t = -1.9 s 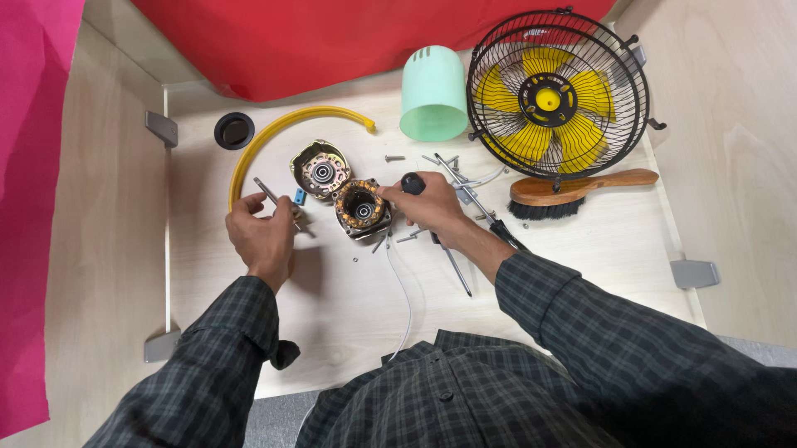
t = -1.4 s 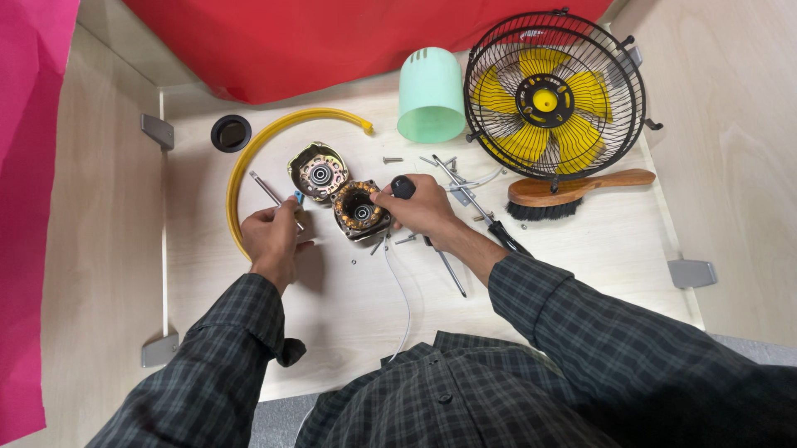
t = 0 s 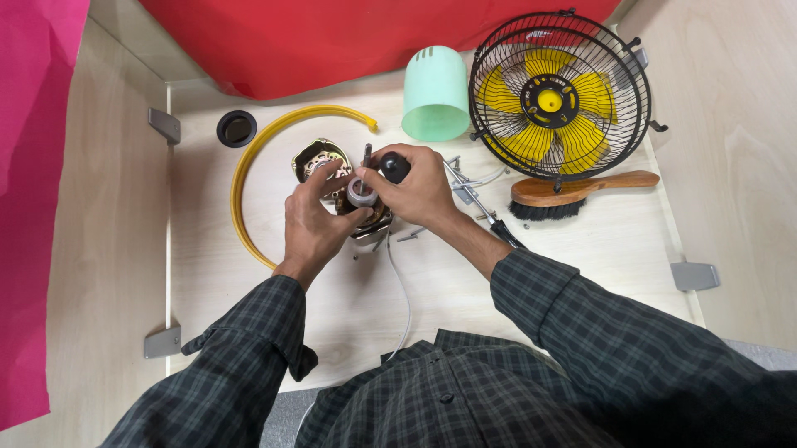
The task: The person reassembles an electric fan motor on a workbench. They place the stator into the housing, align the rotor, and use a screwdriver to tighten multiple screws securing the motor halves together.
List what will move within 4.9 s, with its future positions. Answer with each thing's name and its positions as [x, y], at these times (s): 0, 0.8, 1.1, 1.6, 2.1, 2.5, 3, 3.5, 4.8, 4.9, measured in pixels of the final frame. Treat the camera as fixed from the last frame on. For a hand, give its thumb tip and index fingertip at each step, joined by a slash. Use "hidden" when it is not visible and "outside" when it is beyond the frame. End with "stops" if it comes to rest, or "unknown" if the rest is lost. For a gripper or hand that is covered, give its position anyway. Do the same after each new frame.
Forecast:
black-handled screwdriver: [403, 187] [391, 203] [393, 197] [394, 197] [389, 197] [392, 194] [426, 189] [440, 219] [430, 229] [430, 229]
metal rotor with shaft: [362, 188] [356, 203] [356, 198] [357, 201] stops
left hand: [369, 213]/[338, 160] [370, 228]/[349, 183] [367, 233]/[350, 182] [367, 232]/[349, 184] [375, 233]/[347, 182] [374, 232]/[350, 183] [371, 232]/[345, 183] [371, 232]/[348, 190] [351, 184]/[349, 181] [350, 183]/[345, 183]
right hand: [361, 172]/[366, 170] [356, 200]/[358, 187] [359, 192]/[359, 180] [364, 193]/[356, 177] [354, 197]/[354, 185] [354, 197]/[363, 184] [377, 181]/[379, 167] [386, 196]/[388, 194] [378, 199]/[379, 200] [378, 198]/[380, 201]

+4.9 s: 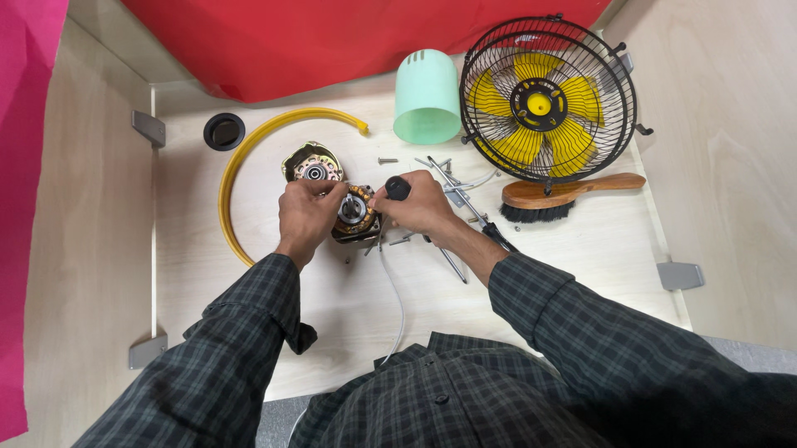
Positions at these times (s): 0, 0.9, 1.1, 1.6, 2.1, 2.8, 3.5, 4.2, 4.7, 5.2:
black-handled screwdriver: [425, 234] [429, 236] [444, 220] [444, 218] [426, 236] [427, 237] [422, 220] [418, 221] [415, 234] [415, 236]
perforated metal motor end cover: [313, 169] [313, 169] [313, 169] [313, 169] [313, 169] [313, 169] [322, 146] [350, 182] [350, 196] [354, 197]
copper-wound stator in housing: [355, 214] [358, 214] [358, 212] [353, 219] [352, 220] [353, 219] [356, 234] stops
left hand: [345, 188]/[340, 188] [348, 188]/[349, 184] [341, 197]/[340, 181] [355, 248]/[344, 193] [365, 240]/[342, 201] [308, 191]/[307, 209] [313, 170]/[288, 169] [312, 203]/[334, 187] [339, 195]/[333, 193] [343, 198]/[337, 195]
right hand: [373, 204]/[375, 206] [374, 206]/[379, 207] [396, 192]/[402, 190] [408, 202]/[399, 181] [370, 208]/[380, 199] [372, 206]/[380, 204] [374, 167]/[382, 180] [373, 174]/[383, 177] [373, 194]/[379, 195] [380, 195]/[385, 197]

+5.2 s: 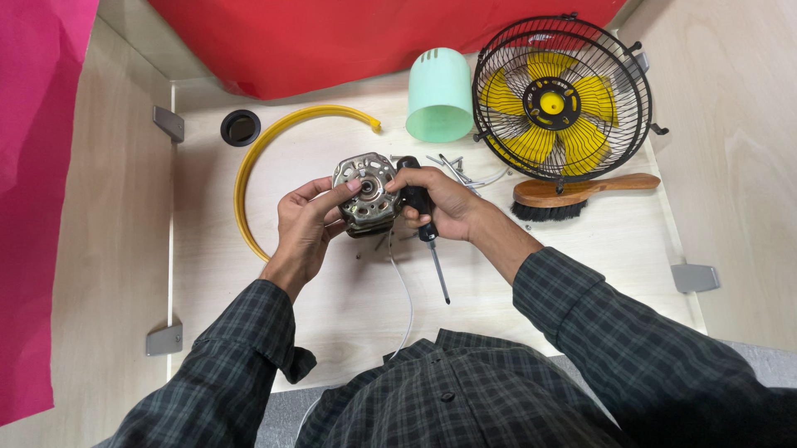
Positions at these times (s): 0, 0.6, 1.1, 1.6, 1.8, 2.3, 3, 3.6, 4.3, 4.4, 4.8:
black-handled screwdriver: [426, 228] [430, 231] [437, 234] [435, 235] [437, 234] [440, 231] [439, 235] [442, 233] [450, 230] [455, 230] [447, 246]
metal rotor with shaft: [364, 201] [364, 201] [364, 201] [364, 201] [364, 201] [364, 201] [364, 201] [367, 201] [370, 198] [367, 198] [362, 183]
perforated metal motor end cover: [366, 187] [365, 199] [366, 203] [365, 202] [366, 202] [368, 202] [366, 203] [368, 203] [373, 201] [372, 202] [365, 187]
left hand: [354, 188]/[348, 184] [353, 198]/[340, 185] [357, 203]/[339, 193] [353, 201]/[339, 186] [356, 201]/[337, 185] [355, 205]/[332, 189] [354, 208]/[339, 200] [357, 207]/[345, 196] [356, 202]/[335, 200] [354, 201]/[337, 212] [344, 187]/[348, 207]
right hand: [392, 185]/[397, 188] [383, 200]/[383, 189] [387, 208]/[392, 198] [384, 197]/[392, 198] [386, 197]/[395, 197] [386, 195]/[393, 196] [384, 198]/[392, 202] [386, 201]/[396, 199] [400, 192]/[405, 200] [412, 198]/[414, 198] [405, 230]/[400, 210]

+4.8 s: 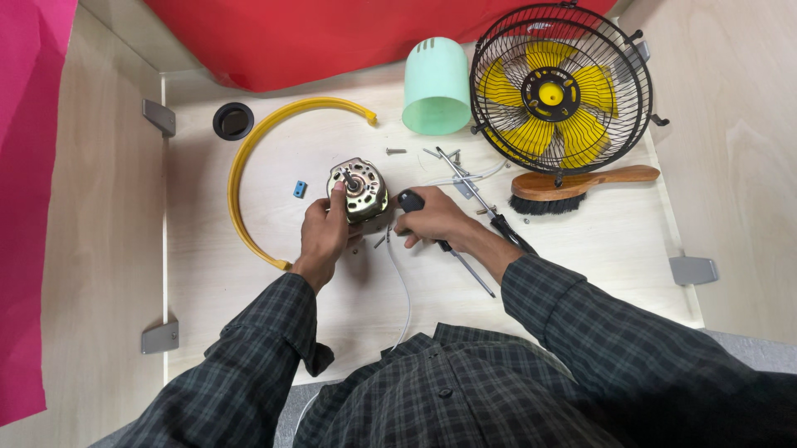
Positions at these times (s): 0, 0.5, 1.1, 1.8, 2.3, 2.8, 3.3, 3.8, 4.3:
black-handled screwdriver: [442, 243] [447, 246] [440, 257] [487, 231] [482, 244] [476, 220] [476, 215] [470, 226] [476, 225]
metal rotor with shaft: [352, 184] [378, 181] stops
perforated metal motor end cover: [356, 188] [377, 185] stops
white power cable: [391, 253] [391, 253] [394, 258] [473, 248] [462, 250] [450, 244] [403, 216] [384, 219] [379, 225]
left hand: [337, 185]/[342, 204] [333, 215]/[338, 223] [386, 254]/[388, 247] [387, 240]/[394, 229] [421, 226]/[426, 222] [447, 299]/[445, 313] [360, 209]/[360, 224] [331, 211]/[336, 222] [344, 211]/[344, 214]
right hand: [399, 227]/[394, 207] [404, 230]/[400, 216] [389, 250]/[391, 233] [451, 197]/[454, 200] [427, 215]/[429, 223] [437, 171]/[440, 173] [441, 168]/[444, 169] [420, 180]/[429, 192] [423, 182]/[436, 197]

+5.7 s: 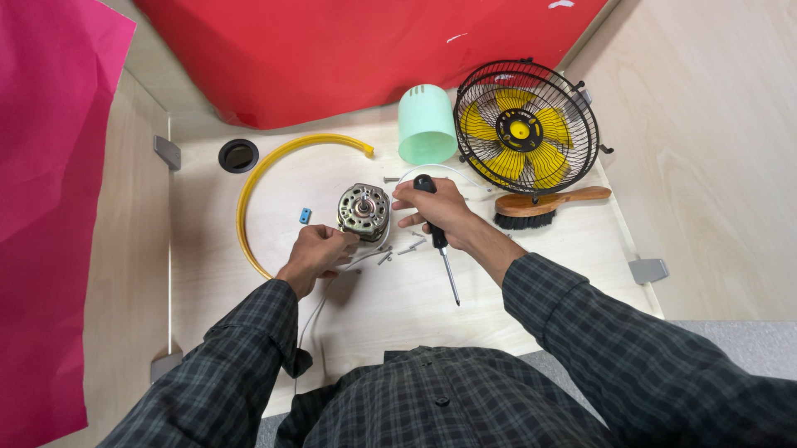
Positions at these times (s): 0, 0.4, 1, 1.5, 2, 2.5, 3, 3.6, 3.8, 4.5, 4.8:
white power cable: [377, 249] [385, 245] [393, 239] [390, 236] [378, 237] [381, 237] [389, 243] [389, 245] [389, 246] [397, 257] [397, 257]
left hand: [354, 240]/[346, 244] [381, 251]/[370, 256] [399, 254]/[389, 268] [396, 262]/[387, 274] [385, 261]/[378, 263] [385, 243]/[381, 247] [383, 236]/[385, 238] [377, 237]/[382, 241] [375, 236]/[372, 245] [360, 237]/[343, 208] [364, 232]/[338, 201]
right hand: [396, 193]/[397, 195] [394, 194]/[392, 199] [396, 192]/[395, 196] [411, 184]/[410, 180] [407, 192]/[406, 193] [402, 194]/[401, 194] [387, 200]/[387, 198] [385, 199]/[384, 196] [385, 199]/[383, 195] [413, 208]/[416, 204] [407, 208]/[408, 199]

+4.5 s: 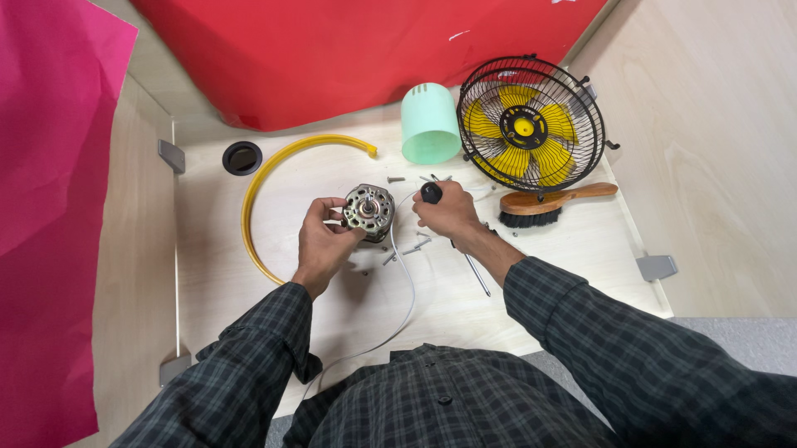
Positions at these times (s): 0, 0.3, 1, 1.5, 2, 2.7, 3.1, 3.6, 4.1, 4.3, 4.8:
black-handled screwdriver: [453, 240] [448, 238] [435, 235] [436, 233] [434, 232] [408, 210] [397, 213] [394, 217] [394, 218] [393, 218] [402, 193]
left hand: [363, 237]/[345, 209] [367, 232]/[340, 201] [373, 229]/[348, 191] [369, 215]/[364, 205] [372, 213]/[364, 204] [381, 235]/[359, 203] [385, 231]/[363, 205] [387, 231]/[361, 210] [384, 230]/[361, 203] [385, 229]/[360, 202] [375, 216]/[364, 194]
right hand: [415, 206]/[418, 203] [409, 207]/[410, 198] [395, 201]/[395, 196] [394, 199]/[390, 187] [388, 201]/[384, 194] [387, 216]/[382, 202] [384, 221]/[375, 202] [386, 220]/[371, 210] [390, 226]/[373, 214] [391, 227]/[375, 215] [387, 187]/[385, 178]

